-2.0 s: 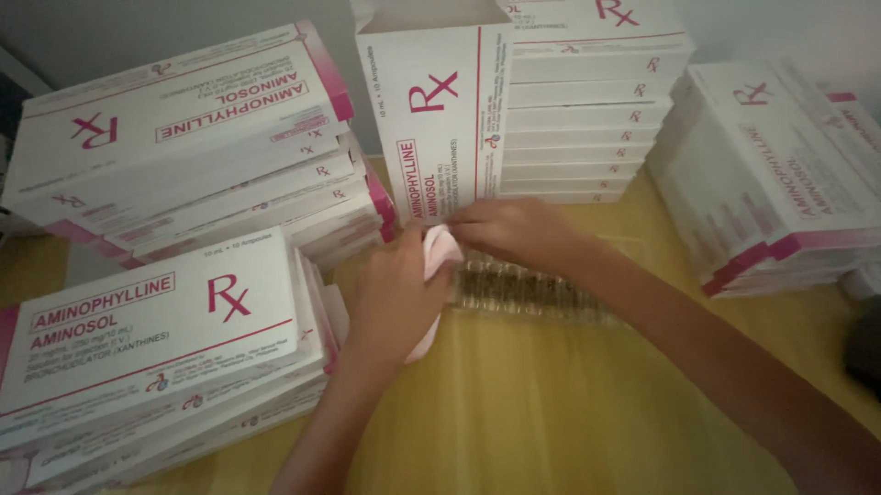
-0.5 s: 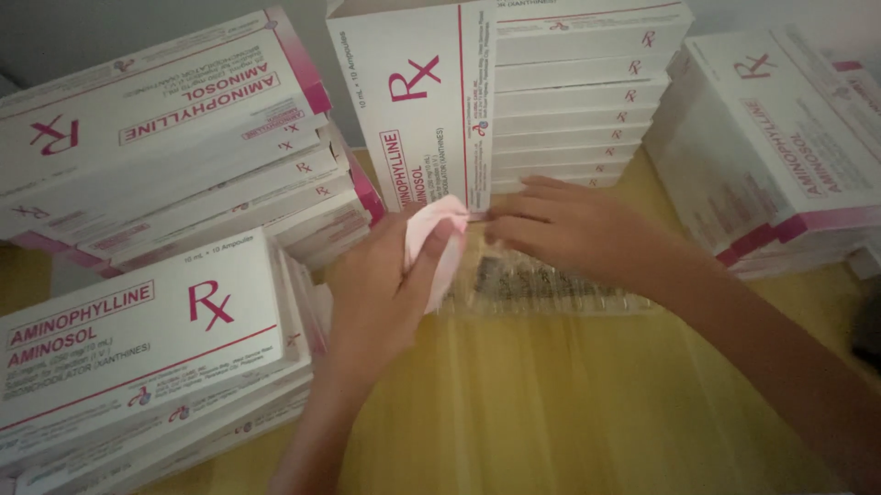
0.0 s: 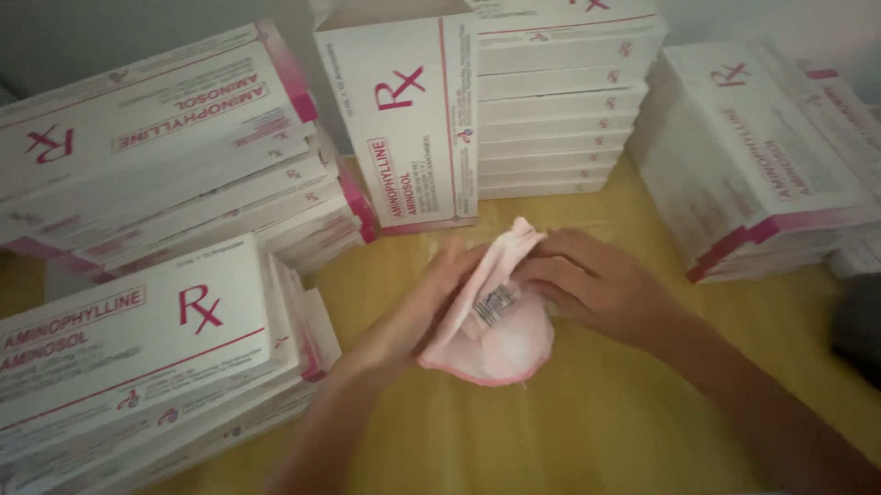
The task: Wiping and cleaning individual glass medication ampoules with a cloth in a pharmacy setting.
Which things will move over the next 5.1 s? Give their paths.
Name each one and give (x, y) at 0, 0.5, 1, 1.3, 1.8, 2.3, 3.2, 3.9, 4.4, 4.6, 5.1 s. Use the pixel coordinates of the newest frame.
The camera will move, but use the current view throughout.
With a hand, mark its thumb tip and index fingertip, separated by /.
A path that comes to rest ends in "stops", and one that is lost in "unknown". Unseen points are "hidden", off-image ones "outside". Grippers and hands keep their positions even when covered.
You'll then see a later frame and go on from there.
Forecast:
pink cloth: (493, 323) (517, 306) (514, 315) (513, 309) (497, 310) (518, 293) (481, 315) (485, 285) (506, 308) (486, 324) (497, 300)
glass ampoule: (498, 301) hidden hidden hidden hidden hidden (510, 296) (519, 290) (524, 290) (526, 291) (540, 261)
left hand: (457, 241)/(501, 246) (536, 308)/(546, 261) (527, 309)/(543, 297) (517, 301)/(528, 290) (502, 283)/(510, 270) (517, 312)/(541, 292) (492, 271)/(515, 278) (504, 292)/(505, 259) (516, 303)/(520, 247) (511, 296)/(525, 256) (514, 302)/(510, 249)
right hand: (532, 296)/(526, 275) (552, 300)/(551, 271) (551, 301)/(541, 272) (551, 305)/(536, 280) (547, 304)/(542, 294) (559, 260)/(558, 263) (546, 285)/(534, 261) (528, 302)/(517, 274) (540, 287)/(529, 270) (541, 288)/(524, 274) (563, 249)/(560, 252)

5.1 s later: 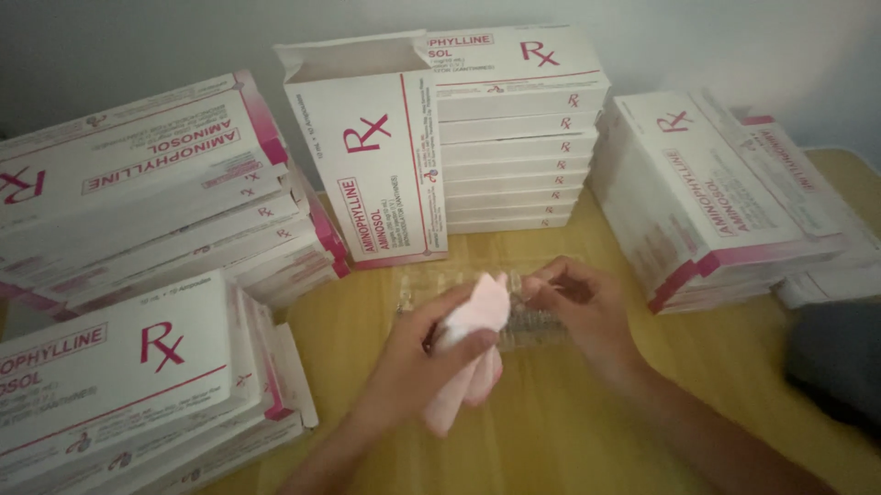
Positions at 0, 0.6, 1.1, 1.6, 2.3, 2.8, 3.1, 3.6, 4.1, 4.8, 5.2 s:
pink cloth: (471, 337) (488, 330) (446, 359) (377, 278) (403, 307) (408, 308) (410, 310) (419, 320) (398, 296) (446, 317) (486, 323)
glass ampoule: (512, 298) (490, 321) (472, 339) (461, 297) (427, 290) hidden hidden hidden (423, 332) hidden hidden
glass ampoule: hidden (431, 331) (431, 331) (431, 331) (431, 331) (431, 331) (431, 331) (431, 331) (443, 311) (464, 331) hidden
left hand: (486, 339)/(483, 287) (491, 354)/(497, 301) (465, 318)/(489, 322) (389, 267)/(369, 235) (413, 317)/(396, 289) (419, 331)/(397, 305) (419, 334)/(399, 306) (424, 332)/(410, 301) (410, 314)/(389, 276) (442, 304)/(455, 271) (496, 334)/(487, 281)
right hand: (535, 286)/(532, 289) (524, 323)/(515, 309) (508, 322)/(496, 318) (531, 248)/(520, 251) (431, 288)/(424, 270) (426, 288)/(422, 273) (429, 291)/(424, 269) (458, 303)/(436, 294) (468, 296)/(461, 288) (490, 325)/(490, 301) (500, 327)/(492, 300)

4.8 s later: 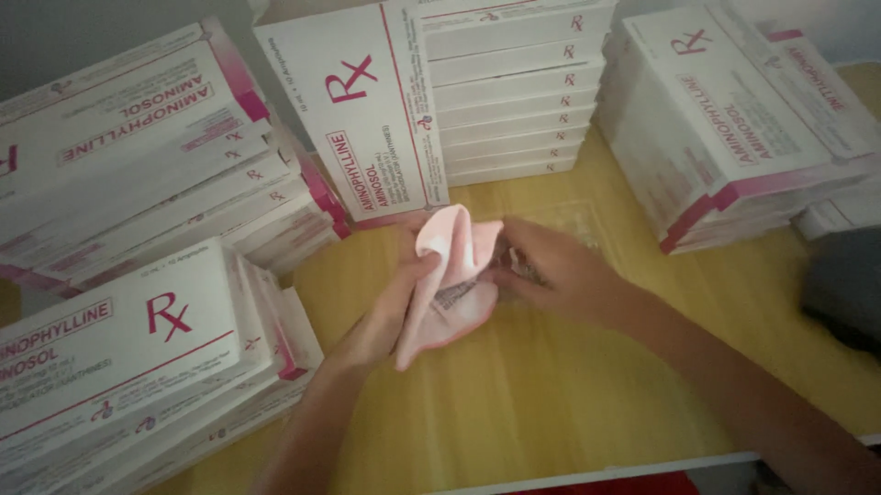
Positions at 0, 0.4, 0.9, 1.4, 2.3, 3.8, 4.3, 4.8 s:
pink cloth: (447, 275) (489, 278) (481, 289) (457, 315) (438, 274) (490, 314) (439, 335) (448, 276)
glass ampoule: (465, 287) hidden hidden hidden (500, 260) hidden (474, 290) (505, 236)
left hand: (442, 261)/(455, 227) (500, 289)/(488, 234) (479, 284)/(485, 244) (479, 267)/(496, 261) (449, 251)/(453, 220) (501, 303)/(513, 284) (453, 258)/(493, 277) (452, 255)/(449, 234)
right hand: (495, 281)/(493, 256) (505, 282)/(496, 255) (510, 287)/(496, 267) (516, 273)/(511, 266) (527, 243)/(515, 242) (510, 290)/(487, 266) (512, 273)/(495, 251) (529, 233)/(527, 224)

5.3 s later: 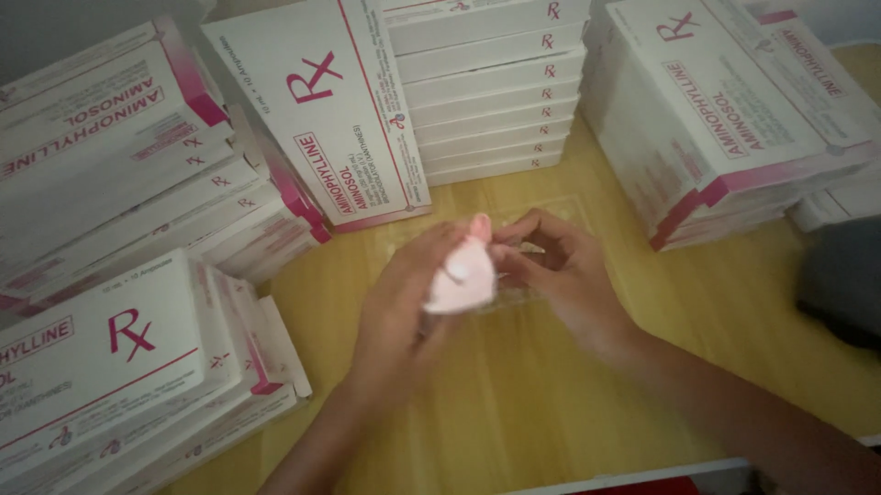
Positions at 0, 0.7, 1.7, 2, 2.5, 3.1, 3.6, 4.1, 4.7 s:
pink cloth: (463, 275) (426, 320) (456, 296) (445, 315) (359, 271) (405, 282) (408, 285) (412, 293) (370, 276)
glass ampoule: (477, 262) (460, 286) hidden hidden (460, 266) (444, 258) (432, 253) (427, 273) (421, 300)
left hand: (456, 296)/(457, 231) (441, 258)/(464, 301) (475, 304)/(466, 242) (462, 297)/(457, 265) (386, 244)/(369, 215) (435, 301)/(411, 261) (430, 305)/(417, 270) (425, 305)/(419, 284) (401, 290)/(382, 221)
right hand: (501, 257)/(504, 249) (498, 260)/(483, 239) (495, 268)/(489, 243) (484, 284)/(478, 260) (481, 229)/(475, 209) (429, 251)/(426, 233) (436, 245)/(431, 229) (465, 264)/(448, 261) (472, 260)/(464, 258)

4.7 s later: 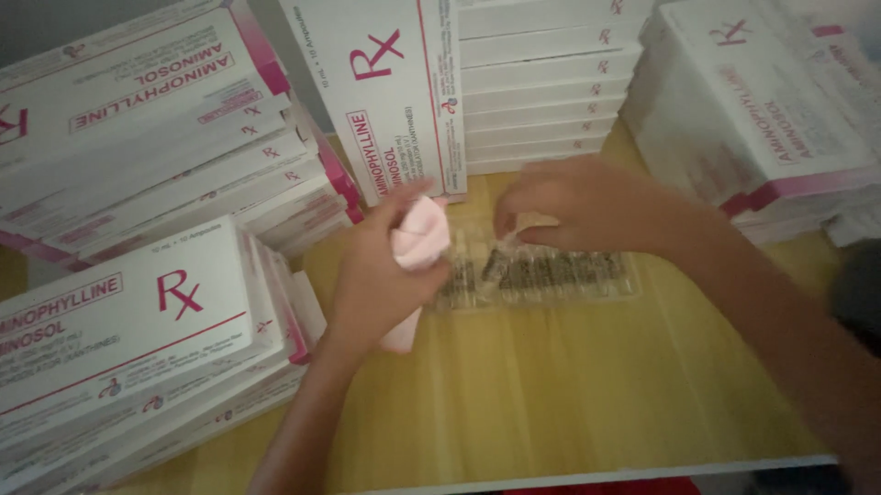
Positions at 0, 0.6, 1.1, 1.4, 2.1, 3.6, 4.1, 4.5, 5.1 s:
pink cloth: (417, 247) (468, 288) (482, 282) (486, 274) (460, 304) (452, 260) (442, 241) (476, 284) (476, 283)
glass ampoule: (497, 261) (483, 279) (511, 271) (503, 273) (486, 279) (500, 230) (506, 251) (499, 259) (488, 270)
left hand: (446, 263)/(431, 195) (445, 224)/(494, 242) (497, 258)/(506, 252) (496, 261)/(500, 250) (486, 244)/(500, 283) (459, 241)/(456, 217) (472, 248)/(441, 212) (490, 293)/(480, 267) (478, 291)/(476, 272)
right hand: (516, 240)/(508, 238) (515, 280)/(510, 261) (518, 269)/(506, 251) (522, 266)/(510, 252) (521, 267)/(509, 250) (545, 228)/(548, 215) (530, 194)/(524, 203) (480, 238)/(475, 224) (480, 246)/(491, 233)

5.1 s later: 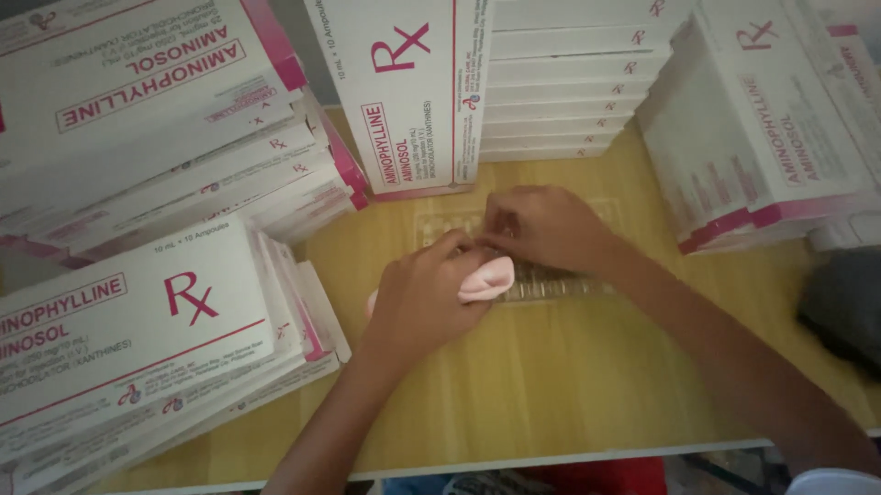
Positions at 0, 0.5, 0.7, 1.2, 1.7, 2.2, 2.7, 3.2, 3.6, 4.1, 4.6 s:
pink cloth: (485, 281) (421, 226) (413, 232) (509, 268) (511, 272) (505, 280) (517, 255) (510, 289) (499, 276) (532, 263) (511, 311)
glass ampoule: (516, 272) (516, 272) (503, 270) (527, 253) hidden hidden hidden (556, 260) (554, 240) (543, 263) (532, 287)
left hand: (487, 288)/(485, 269) (461, 246)/(453, 222) (441, 203)/(414, 167) (502, 224)/(517, 226) (526, 259)/(526, 244) (513, 242)/(520, 253) (539, 266)/(527, 232) (522, 254)/(525, 257) (525, 259)/(520, 237) (546, 273)/(537, 241) (515, 261)/(532, 273)
right hand: (486, 237)/(497, 223) (514, 246)/(493, 240) (517, 251)/(502, 244) (560, 256)/(544, 235) (542, 258)/(543, 236) (547, 253)/(549, 246) (556, 242)/(569, 236) (560, 264)/(568, 253) (575, 237)/(588, 224) (555, 264)/(565, 253) (555, 281)/(569, 266)

